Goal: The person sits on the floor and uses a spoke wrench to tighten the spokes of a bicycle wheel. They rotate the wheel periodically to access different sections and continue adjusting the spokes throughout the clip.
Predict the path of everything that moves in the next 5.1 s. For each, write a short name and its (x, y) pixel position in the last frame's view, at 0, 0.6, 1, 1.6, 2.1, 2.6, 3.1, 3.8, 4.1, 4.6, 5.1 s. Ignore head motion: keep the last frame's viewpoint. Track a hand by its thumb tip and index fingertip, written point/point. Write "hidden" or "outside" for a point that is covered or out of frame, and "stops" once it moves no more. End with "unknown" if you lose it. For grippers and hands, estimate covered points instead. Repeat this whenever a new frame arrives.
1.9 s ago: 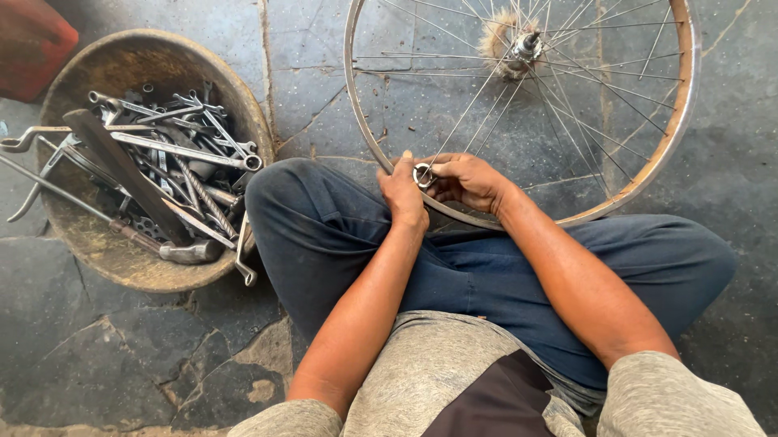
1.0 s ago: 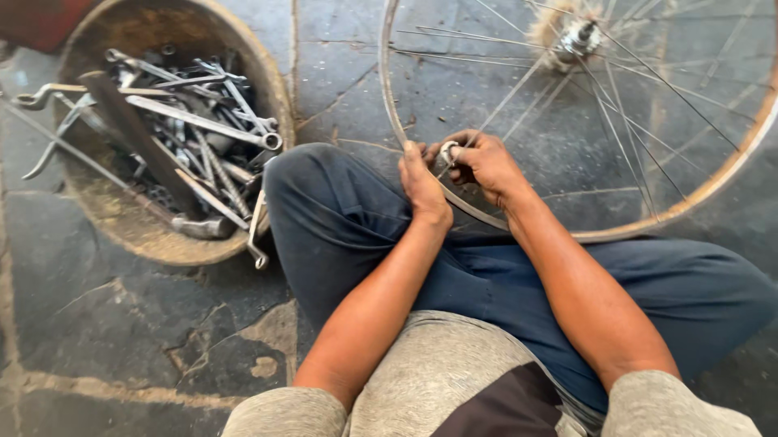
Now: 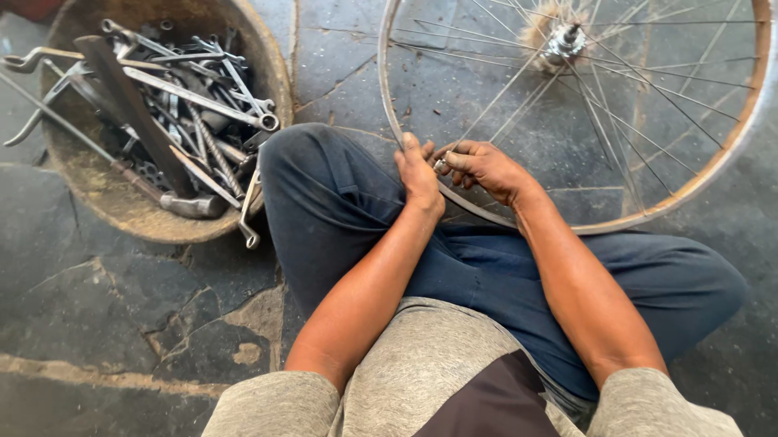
rusty spoked bicycle wheel: (569, 51) (582, 41) (581, 43) (570, 51) (572, 55) (583, 56) (592, 54) (584, 63) (585, 61) (580, 70) (580, 60)
round metal spoke wrench: (441, 163) (471, 134) (472, 132) (459, 140) (458, 160) (459, 168) (468, 168) (445, 161) (440, 165) (441, 172) (450, 166)
left hand: (404, 136)/(411, 138) (458, 133)/(444, 129) (471, 131)/(449, 134) (449, 133)/(445, 139) (450, 147)/(459, 143) (433, 139)/(455, 150) (455, 149)/(463, 160) (437, 151)/(421, 150) (431, 149)/(422, 150) (431, 156)/(431, 160) (442, 155)/(443, 156)
right hand: (448, 157)/(438, 159) (469, 114)/(477, 139) (475, 112)/(478, 131) (473, 123)/(481, 134) (459, 156)/(455, 142) (451, 145)/(463, 161) (459, 137)/(462, 147) (445, 143)/(444, 151) (437, 143)/(452, 158) (436, 145)/(444, 165) (462, 178)/(449, 148)

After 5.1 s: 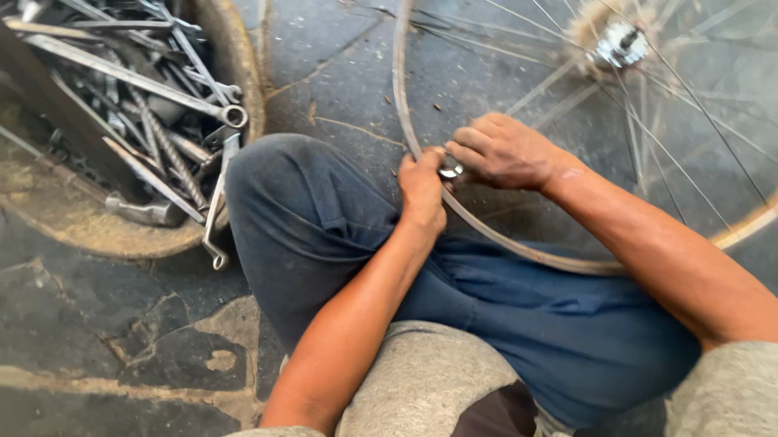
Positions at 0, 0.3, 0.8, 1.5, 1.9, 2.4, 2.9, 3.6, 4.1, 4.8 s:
round metal spoke wrench: (450, 168) (453, 170) (462, 162) (466, 162) (469, 156) (510, 152) (522, 119) (651, 92) outside outside
left hand: (439, 148)/(440, 149) (442, 151)/(443, 156) (447, 141)/(453, 143) (458, 144)/(459, 148) (455, 137)/(464, 140) (464, 130)/(492, 126) (470, 128)/(482, 133) (461, 125)/(465, 121) (459, 125)/(461, 121) (440, 127)/(433, 123)
right hand: (462, 181)/(450, 147) (463, 180)/(455, 149) (463, 181)/(477, 150) (469, 178)/(465, 140) (465, 176)/(478, 143) (493, 136)/(512, 135) (526, 117)/(534, 113) (639, 85)/(616, 81) outside outside

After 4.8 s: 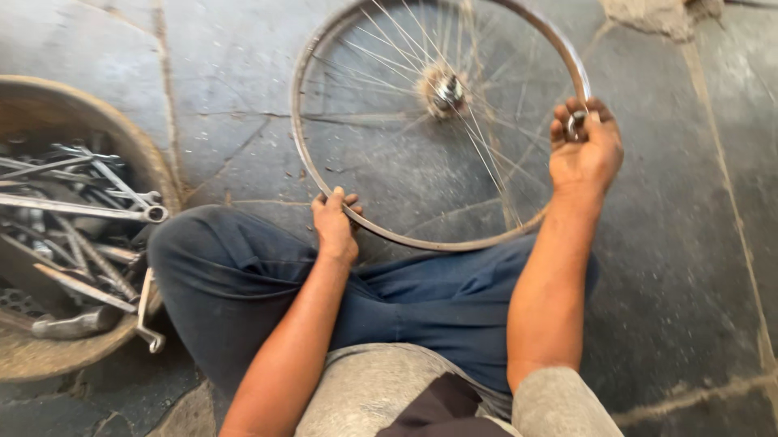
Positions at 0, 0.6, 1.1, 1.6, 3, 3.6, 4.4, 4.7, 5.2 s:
rusty spoked bicycle wheel: (440, 112) (431, 104) (369, 67) (360, 70) (365, 69) (349, 73) (371, 86) (366, 84) (373, 86)
round metal spoke wrench: (579, 124) (542, 128) (490, 134) (454, 157) (483, 115) hidden hidden hidden (443, 176)
left hand: (341, 189)/(336, 189) (358, 183)/(354, 184) (244, 91)/(220, 91) (356, 153)/(345, 147) (373, 145)/(347, 120) (377, 130)/(357, 116) (411, 150)/(406, 143) (388, 145)/(386, 139) (380, 137)/(357, 125)
right hand: (596, 114)/(593, 99) (541, 125)/(536, 111) (488, 132)/(483, 125) (449, 154)/(446, 150) (492, 110)/(485, 105) (454, 114)/(448, 114) (346, 169)/(340, 161) (369, 180)/(373, 182) (439, 143)/(430, 158)

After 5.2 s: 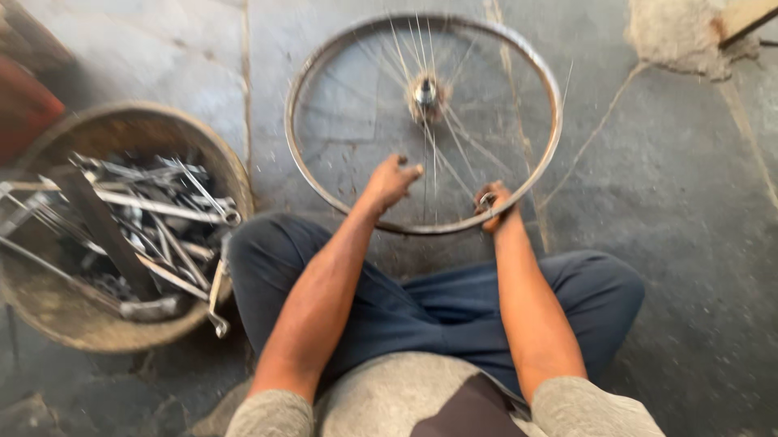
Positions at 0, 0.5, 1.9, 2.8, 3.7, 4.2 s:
rusty spoked bicycle wheel: (424, 119) (422, 129) (438, 148) stops
round metal spoke wrench: (486, 202) (521, 180) (445, 242) (450, 241) (443, 244) (440, 248)
left hand: (429, 163)/(407, 153) (460, 197)/(440, 187) (449, 206)/(432, 206) stops
right hand: (483, 171)/(474, 184) (525, 182)/(512, 172) (444, 241)/(442, 240) (461, 234)/(445, 229) (439, 241)/(441, 241) (441, 246)/(435, 245)

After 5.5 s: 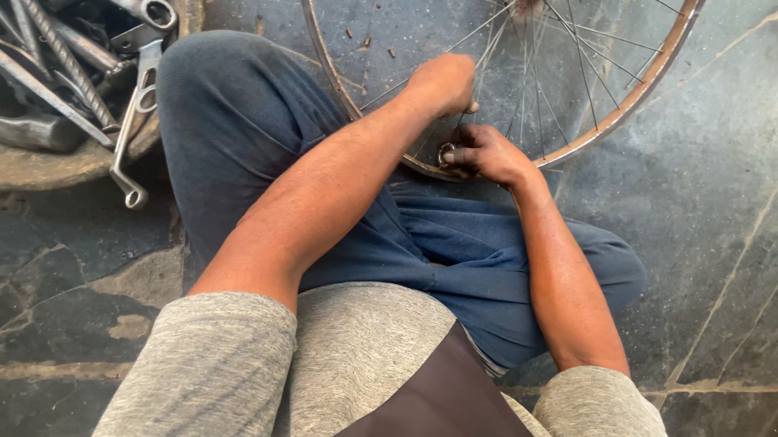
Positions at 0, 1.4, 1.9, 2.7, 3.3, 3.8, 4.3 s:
rusty spoked bicycle wheel: (511, 15) outside outside outside outside outside outside
round metal spoke wrench: (446, 154) (433, 136) (384, 108) (398, 53) (397, 54) (401, 43) (400, 46)
left hand: (472, 107)/(457, 93) (418, 137)/(416, 123) (366, 21)/(322, 29) (398, 31)/outside (406, 8)/(387, 13) (399, 11)/(381, 21) outside/(370, 3)
right hand: (448, 156)/(443, 148) (421, 117)/(433, 113) (374, 87)/(391, 100) (406, 26)/(404, 45) (401, 39)/(413, 20) (415, 45)/(435, 17) (414, 41)/(404, 13)

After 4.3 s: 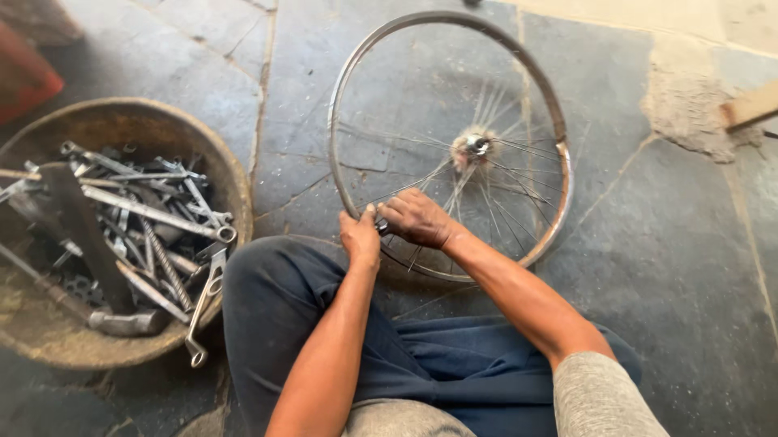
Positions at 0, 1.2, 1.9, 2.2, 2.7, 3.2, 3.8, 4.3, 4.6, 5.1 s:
rusty spoked bicycle wheel: (452, 146) (502, 193) (517, 199) (517, 198) (516, 196) (511, 192) (506, 198) stops
round metal spoke wrench: (381, 225) (407, 220) (415, 230) (412, 232) (409, 227) (417, 244) (417, 243) (414, 247) (415, 251) hidden
left hand: (369, 198)/(358, 203) (390, 194)/(397, 195) (406, 222)/(399, 211) (406, 222)/(395, 218) (408, 216)/(392, 218) (397, 214)/(407, 223) (413, 220)/(410, 225) (400, 212)/(401, 222) (409, 211)/(406, 217) (393, 201)/(405, 220)
right hand: (390, 220)/(378, 206) (401, 207)/(417, 217) (405, 215)/(417, 227) (410, 221)/(421, 225) (419, 227)/(417, 219) (420, 247)/(434, 254) (419, 257)/(418, 230) (411, 239)/(415, 235) (419, 272)/(411, 242) (400, 272)/(402, 267)

